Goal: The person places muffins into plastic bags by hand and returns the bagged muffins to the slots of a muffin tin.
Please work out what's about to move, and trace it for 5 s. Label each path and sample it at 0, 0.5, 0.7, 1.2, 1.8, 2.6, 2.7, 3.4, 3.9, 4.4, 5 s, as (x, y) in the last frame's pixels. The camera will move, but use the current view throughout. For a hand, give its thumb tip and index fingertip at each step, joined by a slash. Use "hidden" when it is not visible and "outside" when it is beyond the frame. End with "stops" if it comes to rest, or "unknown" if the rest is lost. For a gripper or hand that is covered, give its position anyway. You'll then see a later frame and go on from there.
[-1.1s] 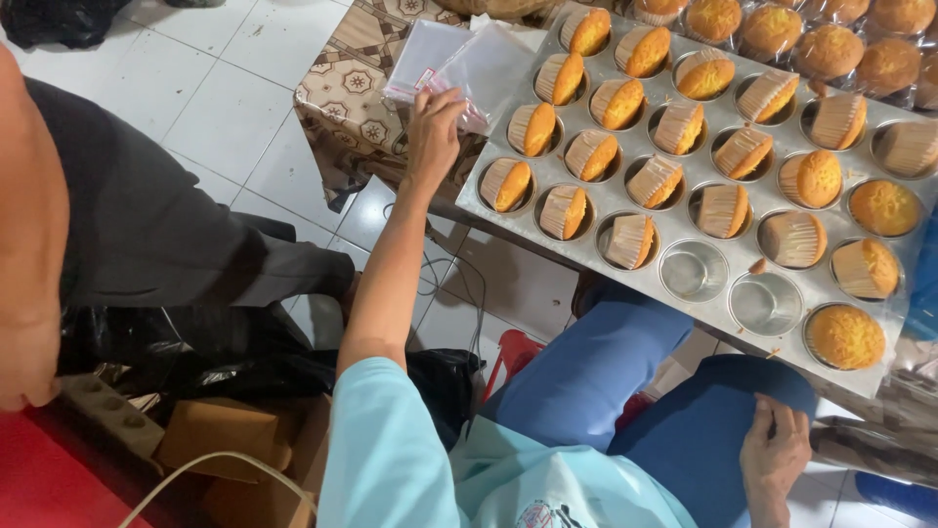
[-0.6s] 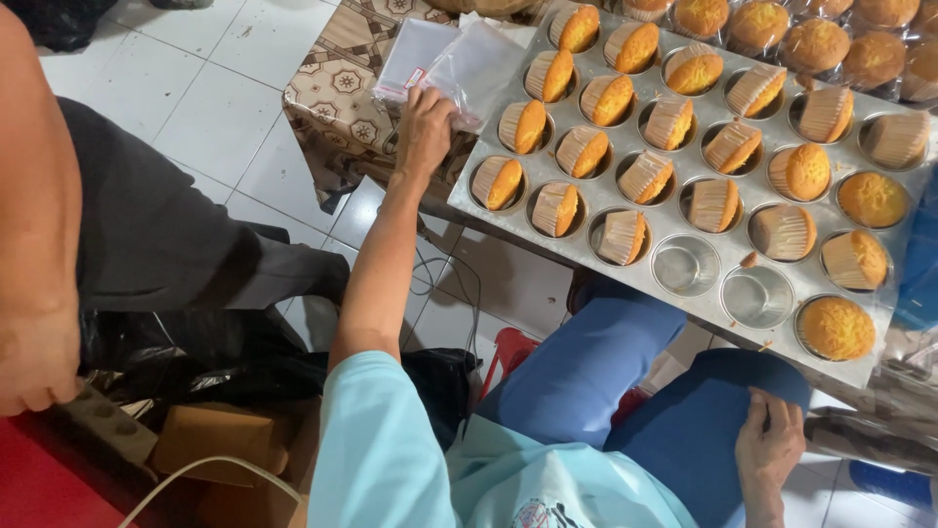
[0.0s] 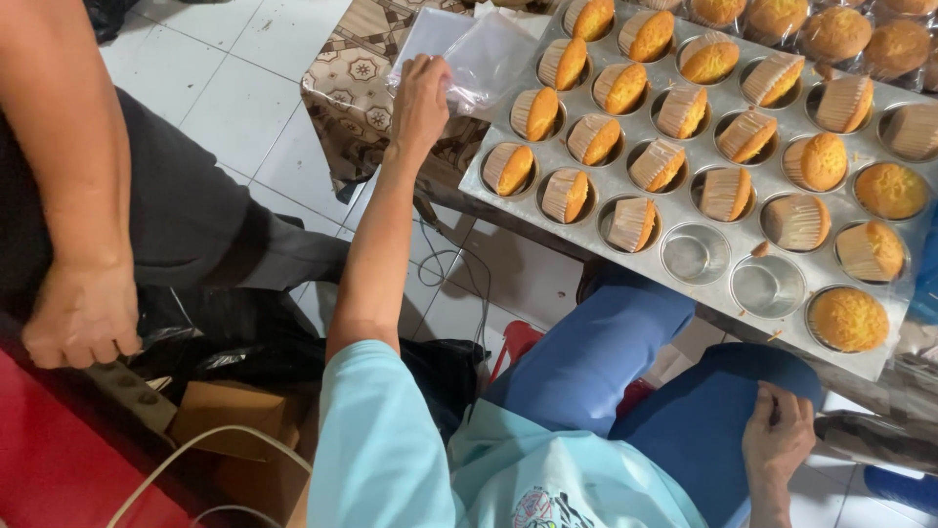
clear plastic bag: (476, 62) (483, 79) (487, 92) (717, 378) (698, 385) (663, 418) (671, 416) (700, 368) (691, 369) (669, 362) (664, 331)
left hand: (444, 79)/(447, 80) (378, 4)/outside (472, 58)/(481, 81) (759, 332)/(721, 328) (706, 331)/(695, 334) (673, 327)/(680, 326) (672, 336)/(674, 338) (676, 389)/(673, 312) (684, 385)/(691, 357) (659, 342)/(661, 339) (618, 312)/(611, 256)
right hand: (766, 393)/(763, 384) (765, 397)/(763, 386) (794, 404)/(778, 403) (735, 366)/(845, 303) (755, 336)/(748, 343) (800, 440)/(722, 376) (772, 444)/(697, 368) (750, 349)/(738, 347) (733, 348)/(737, 347) (691, 371)/(678, 355) (635, 363)/(630, 324)

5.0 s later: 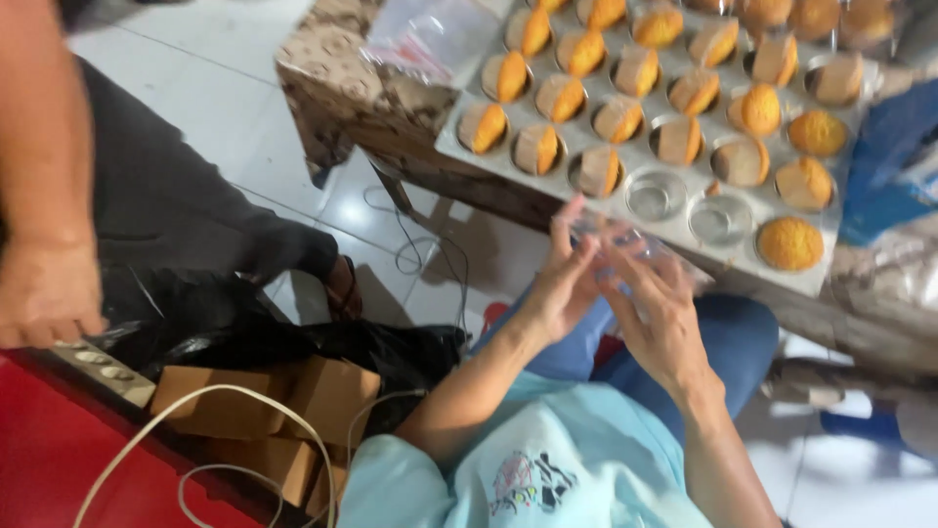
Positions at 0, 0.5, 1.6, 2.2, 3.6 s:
clear plastic bag: (633, 252) (615, 265) (538, 242) (558, 250) (622, 258)
golden muffin in paper liner: (790, 243) (790, 243) (790, 243) (791, 239) (654, 331)
left hand: (591, 238)/(582, 197) (580, 236)/(598, 190) (491, 198)/(510, 202) (511, 202)/(528, 206) (584, 201)/(594, 200)
right hand: (609, 284)/(603, 245) (587, 296)/(579, 270) (740, 242)/(793, 197) (756, 262)/(817, 233) (681, 337)/(678, 267)

